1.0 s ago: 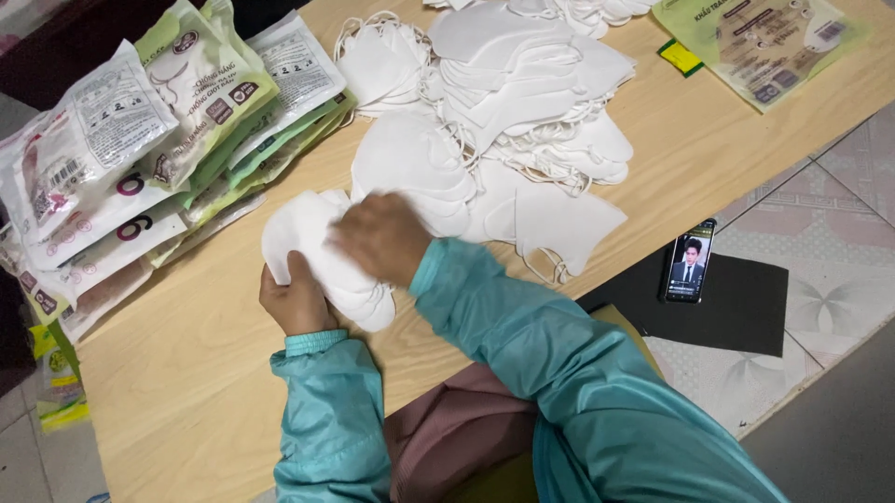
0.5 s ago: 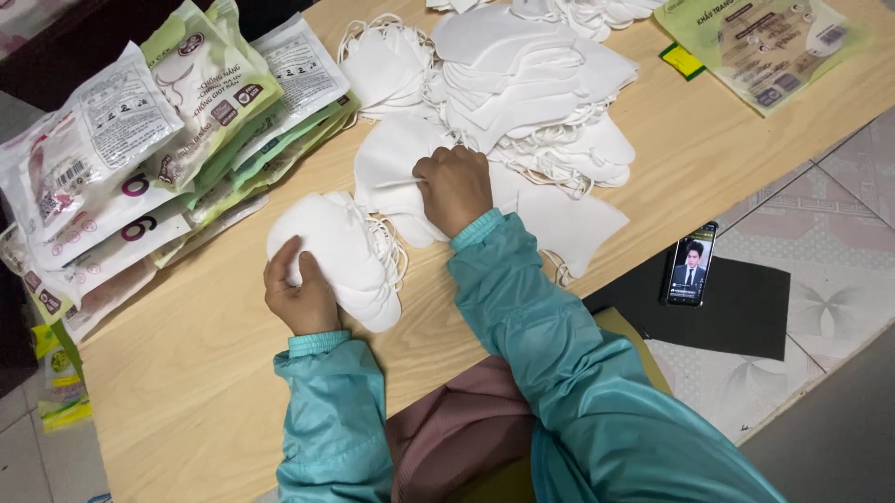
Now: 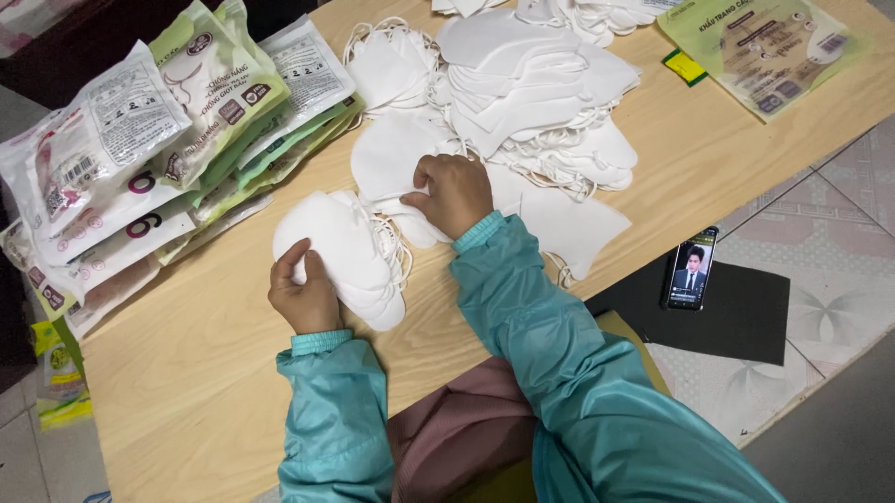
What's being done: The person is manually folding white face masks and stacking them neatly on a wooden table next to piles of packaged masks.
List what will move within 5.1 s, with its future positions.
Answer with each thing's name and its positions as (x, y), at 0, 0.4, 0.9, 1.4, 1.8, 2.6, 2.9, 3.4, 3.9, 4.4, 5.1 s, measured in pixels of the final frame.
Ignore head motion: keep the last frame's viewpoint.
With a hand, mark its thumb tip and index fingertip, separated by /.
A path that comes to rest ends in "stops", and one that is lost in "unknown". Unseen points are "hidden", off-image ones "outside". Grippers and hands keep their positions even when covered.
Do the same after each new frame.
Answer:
white folded face mask: (399, 159) (401, 160) (400, 166) (399, 168) (403, 167) (324, 238) (324, 238) (324, 238) hidden hidden hidden
white folded face mask: hidden hidden hidden hidden hidden (415, 172) (410, 169) (390, 163) (337, 233) (345, 243) (345, 243)
white folded face mask: hidden hidden hidden hidden hidden hidden hidden hidden (419, 171) (411, 167) (385, 190)
left hand: (311, 255)/(305, 242) (311, 256)/(307, 242) (311, 256)/(307, 242) (310, 255)/(307, 243) (310, 256)/(307, 244) (307, 249)/(310, 251) (296, 246)/(286, 253) (300, 259)/(250, 247) (299, 253)/(292, 246) (310, 257)/(301, 238) (291, 244)/(313, 244)
right hand: (409, 197)/(420, 187) (424, 199)/(420, 178) (427, 183)/(421, 168) (435, 199)/(425, 178) (432, 204)/(425, 193) (342, 259)/(339, 254) (445, 221)/(432, 200) (427, 190)/(419, 177) (342, 282)/(342, 264) (435, 210)/(433, 195) (414, 206)/(409, 189)

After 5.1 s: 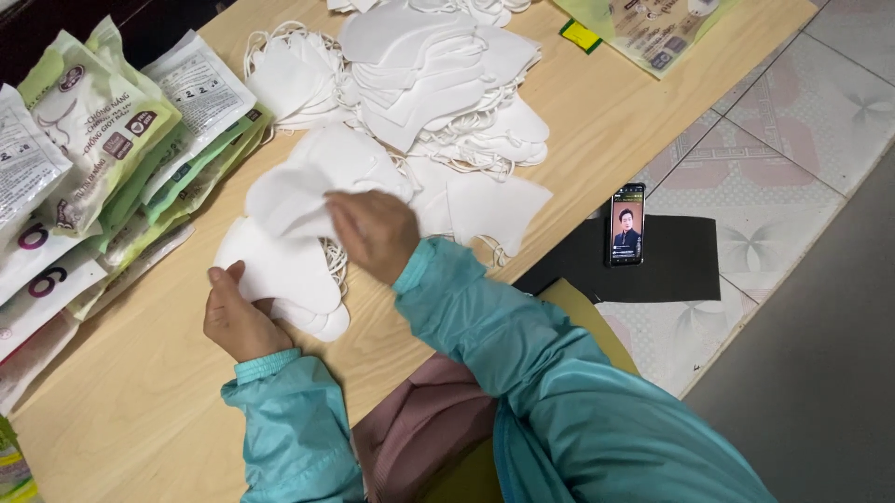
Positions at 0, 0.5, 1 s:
white folded face mask: (295, 200) (263, 256) (260, 260)
left hand: (212, 271)/(239, 268) (230, 273)/(233, 272) (236, 281)/(208, 282)
right hand: (332, 211)/(323, 195) (270, 317)/(274, 288) (305, 343)/(261, 281)

